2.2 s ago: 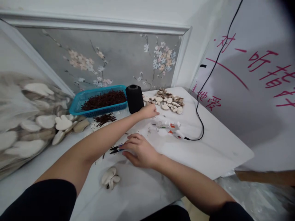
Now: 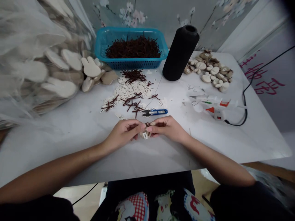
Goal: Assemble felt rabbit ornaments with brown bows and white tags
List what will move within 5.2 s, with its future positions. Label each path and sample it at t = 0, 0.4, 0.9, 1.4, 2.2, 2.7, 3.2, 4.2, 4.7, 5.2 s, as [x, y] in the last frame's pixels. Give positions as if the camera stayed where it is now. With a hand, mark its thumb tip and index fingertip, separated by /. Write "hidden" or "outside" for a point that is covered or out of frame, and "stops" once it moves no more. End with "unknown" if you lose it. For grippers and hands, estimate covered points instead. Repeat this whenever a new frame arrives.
felt rabbit ornament with brown bow and white tag: [146, 130] [145, 131] [144, 130] [146, 131] [146, 134] [232, 45] hidden hidden hidden hidden
left hand: [146, 127]/[144, 133] [149, 139]/[146, 133] [146, 133]/[143, 132] [143, 127]/[141, 132] [145, 131]/[143, 133] [102, 93]/[100, 87] [95, 90]/[91, 79] [195, 78]/[197, 83] [189, 81]/[190, 87] [184, 78]/[188, 83]
right hand: [148, 130]/[149, 131] [149, 132]/[149, 132] [149, 131]/[147, 131] [152, 131]/[147, 128] [148, 134]/[148, 132] [237, 48]/[249, 41] [172, 102]/[184, 74] [138, 143]/[134, 139] [145, 132]/[140, 129] [148, 134]/[143, 129]

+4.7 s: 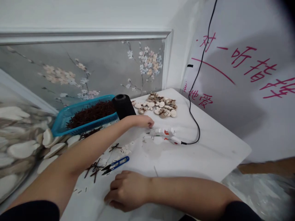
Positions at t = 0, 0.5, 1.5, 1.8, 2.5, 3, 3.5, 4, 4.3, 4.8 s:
tan felt rabbit piece: hidden hidden [50, 156] [103, 199] [115, 202] [111, 200] [112, 201] [111, 202] [110, 202] [106, 203]
left hand: [148, 124]/[152, 128] [143, 125]/[149, 126] [61, 158]/[58, 157] [97, 194]/[100, 194] [110, 214]/[111, 208] [110, 212]/[118, 201] [114, 220]/[117, 202] [107, 220]/[111, 204] [103, 214]/[106, 203] [101, 163]/[104, 158]
right hand: [109, 208]/[107, 202] [113, 209]/[109, 202] [112, 215]/[107, 215] outside/[102, 192] [121, 197]/[112, 200] [116, 211]/[116, 206] [115, 209]/[119, 206] [115, 209]/[116, 207] [115, 206]/[114, 209] [116, 199]/[115, 208]

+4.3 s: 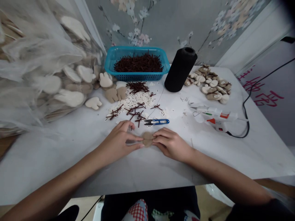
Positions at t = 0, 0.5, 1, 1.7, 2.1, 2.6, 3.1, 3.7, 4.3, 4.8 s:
tan felt rabbit piece: [148, 139] [150, 138] [175, 114] [181, 97] [158, 106] [148, 128] [155, 116] [149, 127] [148, 133] [157, 111]
left hand: [143, 144]/[143, 139] [149, 106]/[149, 104] [161, 73]/[161, 78] [154, 115]/[158, 115] [146, 127]/[156, 128] [148, 113]/[152, 117] [151, 132]/[155, 136] [151, 107]/[151, 114] [155, 109]/[156, 113] [156, 128]/[160, 130]
right hand: [155, 143]/[152, 145] [158, 139]/[156, 144] [182, 120]/[183, 123] [189, 107]/[188, 109] [170, 110]/[168, 117] [163, 128]/[161, 138] [169, 120]/[166, 130] [166, 126]/[165, 136] [163, 133]/[163, 143] [172, 114]/[169, 121]

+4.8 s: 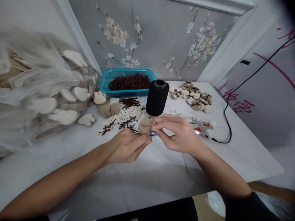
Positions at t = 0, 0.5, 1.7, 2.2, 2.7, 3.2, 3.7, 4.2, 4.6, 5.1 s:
tan felt rabbit piece: [145, 126] [139, 146] [138, 145] [140, 138] [155, 147] [158, 145] [159, 146] [158, 143] [160, 143] [157, 138]
right hand: [158, 128]/[155, 135] [152, 145]/[151, 154] [148, 143]/[149, 148] [150, 139]/[149, 138] [158, 148]/[155, 148] [164, 147]/[162, 148] [170, 141]/[170, 145] [167, 140]/[170, 144] [163, 140]/[164, 137] [159, 139]/[163, 141]

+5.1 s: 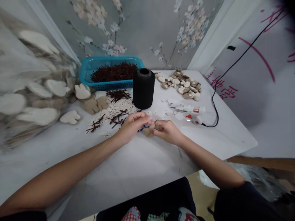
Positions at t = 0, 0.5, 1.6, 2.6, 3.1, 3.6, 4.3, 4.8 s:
tan felt rabbit piece: [149, 130] [147, 118] [99, 87] [134, 115] [112, 87] [134, 114] [123, 96] [129, 112]
left hand: [151, 117]/[141, 125] [150, 111]/[132, 115] [105, 88]/[96, 92] [132, 119]/[134, 116] [115, 89]/[107, 92] [134, 118]/[131, 116] [127, 99]/[120, 98] [135, 116]/[131, 114]
right hand: [152, 130]/[156, 132] [147, 123]/[152, 124] [124, 102]/[130, 111] [136, 97]/[140, 103] [137, 102]/[136, 111] [143, 99]/[143, 107] [140, 102]/[140, 111] [144, 105]/[143, 114]

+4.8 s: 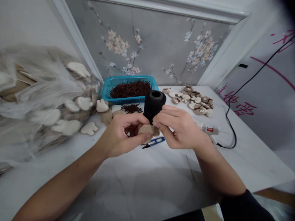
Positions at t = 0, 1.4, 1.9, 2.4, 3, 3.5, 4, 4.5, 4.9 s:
tan felt rabbit piece: [148, 131] [160, 149] [146, 121] [167, 109] [178, 137] [159, 143] [154, 145] stops
white hot glue gun: [207, 130] [207, 130] [207, 130] [207, 130] [207, 130] [207, 130] [198, 129] [179, 144] [178, 144]
left hand: [153, 135]/[150, 133] [153, 148]/[145, 158] [149, 125]/[139, 126] [155, 121]/[149, 118] [169, 114]/[166, 114] [156, 146]/[156, 145] [154, 150]/[152, 150] stops
right hand: [162, 125]/[160, 133] [162, 139]/[172, 146] [154, 122]/[154, 122] [170, 111]/[174, 118] [182, 138]/[183, 143] [194, 149]/[200, 155] [199, 135]/[209, 140] [181, 151]/[198, 159] [183, 151]/[198, 160]

